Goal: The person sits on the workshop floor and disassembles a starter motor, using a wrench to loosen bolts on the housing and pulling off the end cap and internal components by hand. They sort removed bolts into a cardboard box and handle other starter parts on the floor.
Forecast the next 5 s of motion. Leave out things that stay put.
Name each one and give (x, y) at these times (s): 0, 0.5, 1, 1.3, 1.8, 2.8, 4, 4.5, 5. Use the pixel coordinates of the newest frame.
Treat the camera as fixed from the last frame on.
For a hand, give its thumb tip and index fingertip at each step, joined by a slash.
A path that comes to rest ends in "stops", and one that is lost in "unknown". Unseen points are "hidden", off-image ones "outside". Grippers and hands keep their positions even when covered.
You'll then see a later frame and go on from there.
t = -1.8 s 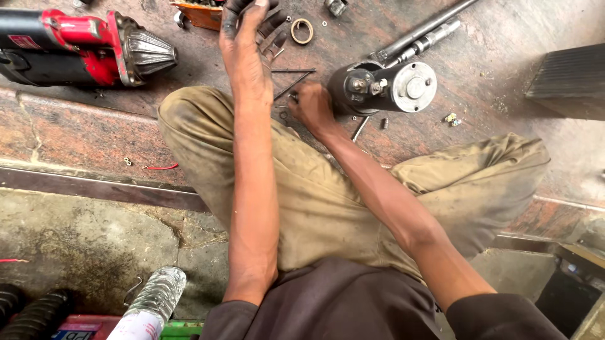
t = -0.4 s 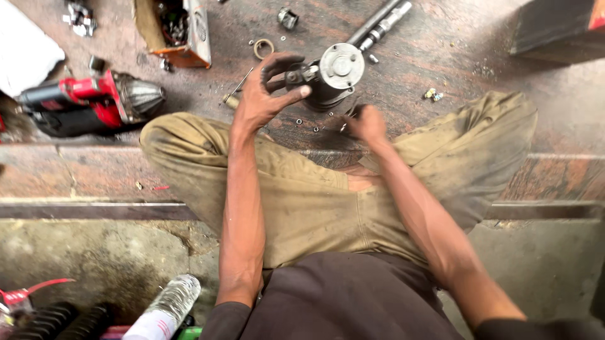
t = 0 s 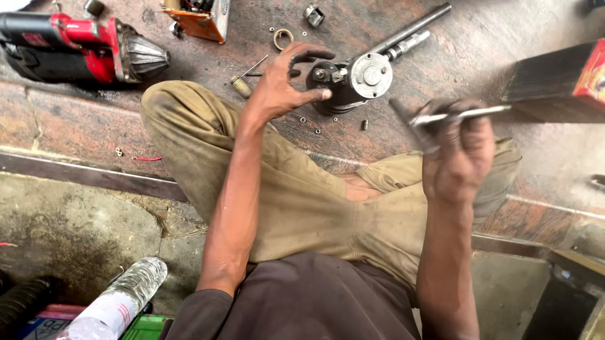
black starter motor with silver end cap: (352, 81) (352, 81) (352, 81) (359, 78) (358, 75) (357, 78) (349, 82) (349, 82) (333, 83)
short T-handle socket wrench: (444, 117) (399, 68) (400, 82) (401, 86) (374, 87) (371, 83) (356, 124) stops
left hand: (330, 98)/(328, 56) (361, 77)/(365, 59) (354, 83)/(353, 46) (349, 97)/(352, 57) (350, 95)/(350, 59) (348, 91)/(341, 59) (283, 45)/(276, 32) (319, 88)/(317, 62) (335, 90)/(330, 53)
right hand: (440, 117)/(442, 111) (429, 74)/(437, 63) (402, 76)/(439, 48) (406, 84)/(420, 74) (386, 89)/(396, 80) (391, 83)/(399, 80) (309, 145)/(302, 133) (334, 129)/(333, 116) (346, 84)/(340, 73)

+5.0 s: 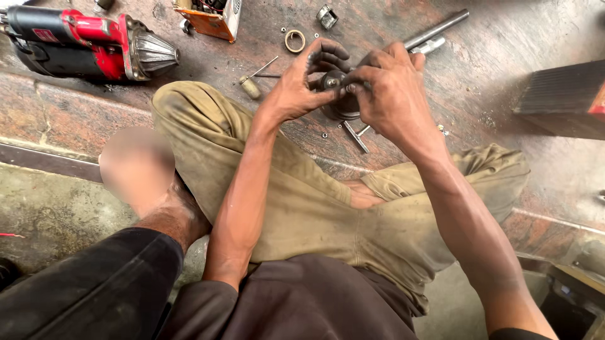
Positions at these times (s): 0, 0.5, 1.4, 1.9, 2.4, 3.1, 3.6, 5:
black starter motor with silver end cap: (342, 90) (343, 91) (366, 88) (361, 90) (343, 91) (348, 89) (352, 88) (345, 88)
small metal nut: (324, 134) (324, 134) (324, 134) (326, 131) (350, 83) (356, 81) (360, 84) hidden
left hand: (344, 96)/(341, 58) (340, 100)/(340, 66) (346, 82)/(342, 54) (340, 87)/(335, 50) (346, 84)/(342, 48) (346, 103)/(355, 52) (350, 105)/(357, 52) (350, 106)/(356, 54)
right hand: (355, 91)/(350, 79) (357, 95)/(352, 83) (357, 127)/(356, 116) (329, 135)/(323, 129) (362, 88)/(361, 85) (368, 91)/(365, 84) (372, 94)/(367, 81) (366, 85)/(361, 79)

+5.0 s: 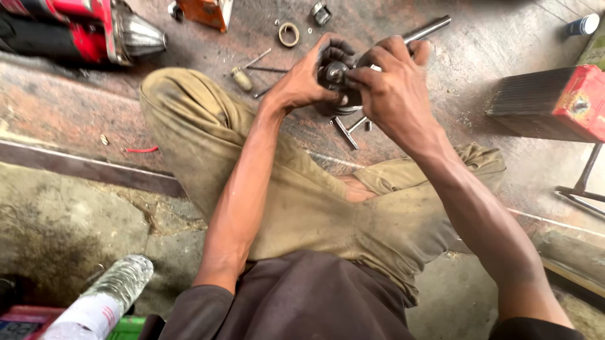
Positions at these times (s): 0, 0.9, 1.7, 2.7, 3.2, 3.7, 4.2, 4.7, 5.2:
black starter motor with silver end cap: (340, 83) (339, 82) (359, 84) stops
cardboard box of bolts: (203, 12) (203, 12) (203, 12) (203, 12) outside outside outside outside outside
left hand: (342, 102)/(349, 51) (341, 95)/(341, 43) (253, 43)/(244, 33) outside outside outside outside outside outside
right hand: (360, 81)/(355, 76) (353, 84)/(351, 65) (361, 125)/(365, 113) (372, 127)/(381, 114) (368, 123)/(375, 117) (362, 128)/(369, 121) (367, 125)/(373, 119) (370, 121)/(373, 111) (365, 122)/(368, 110)

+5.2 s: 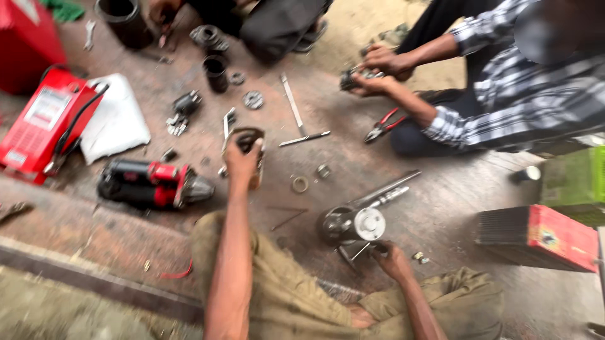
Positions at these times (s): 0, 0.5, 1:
cardboard box of bolts: (249, 156) (245, 155) (247, 143)
left hand: (262, 140)/(251, 134) (242, 138)/(234, 132) (247, 131)/(238, 121)
right hand: (371, 250)/(372, 239) (352, 241)/(353, 234) (349, 234)/(347, 227)

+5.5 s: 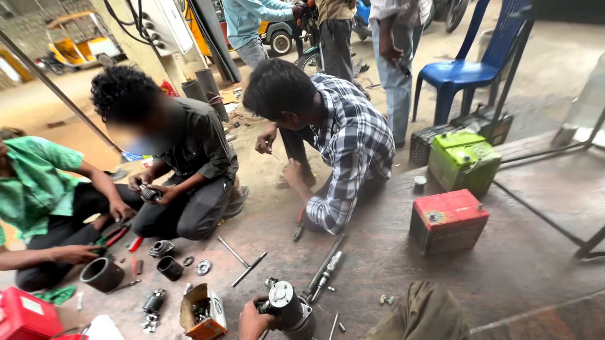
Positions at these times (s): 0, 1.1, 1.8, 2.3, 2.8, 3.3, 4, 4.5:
black starter motor with silver end cap: (287, 307) (319, 307) (347, 303) (360, 302) (343, 313) (388, 307) (337, 311) (316, 318)
left hand: (280, 314)/(270, 298) (319, 333)/(297, 297) (347, 337)/(331, 303) (319, 337)/(303, 299) outside outside outside outside
right hand: outside (342, 316)/(343, 289) (343, 272)/(343, 272) (360, 270)/(360, 271) (350, 277)/(348, 278) (393, 268)/(392, 271) (342, 278)/(340, 273) (319, 287)/(319, 283)

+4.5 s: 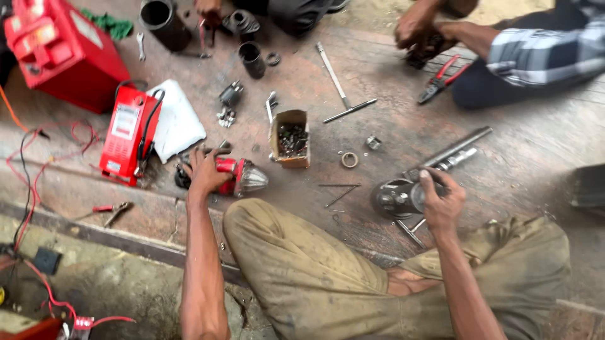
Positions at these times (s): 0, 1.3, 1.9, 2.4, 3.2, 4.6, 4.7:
black starter motor with silver end cap: (402, 197) (427, 193) (420, 197) (426, 204) (388, 192) (413, 194) (415, 197)
cardboard box of bolts: (291, 139) (301, 131) (329, 151) (320, 159) stops
left hand: (235, 175)/(227, 149) (329, 143)/(297, 120) (349, 178)/(331, 153) (333, 132)/(310, 118) (394, 210)/(392, 177) (393, 221)/(393, 170) (361, 194)/(354, 147)
right hand: (424, 174)/(424, 167) (459, 174)/(452, 166) (451, 178)/(444, 168) (457, 184)/(447, 175) (401, 199)/(400, 186) (462, 190)/(466, 180) (471, 198)/(476, 188)

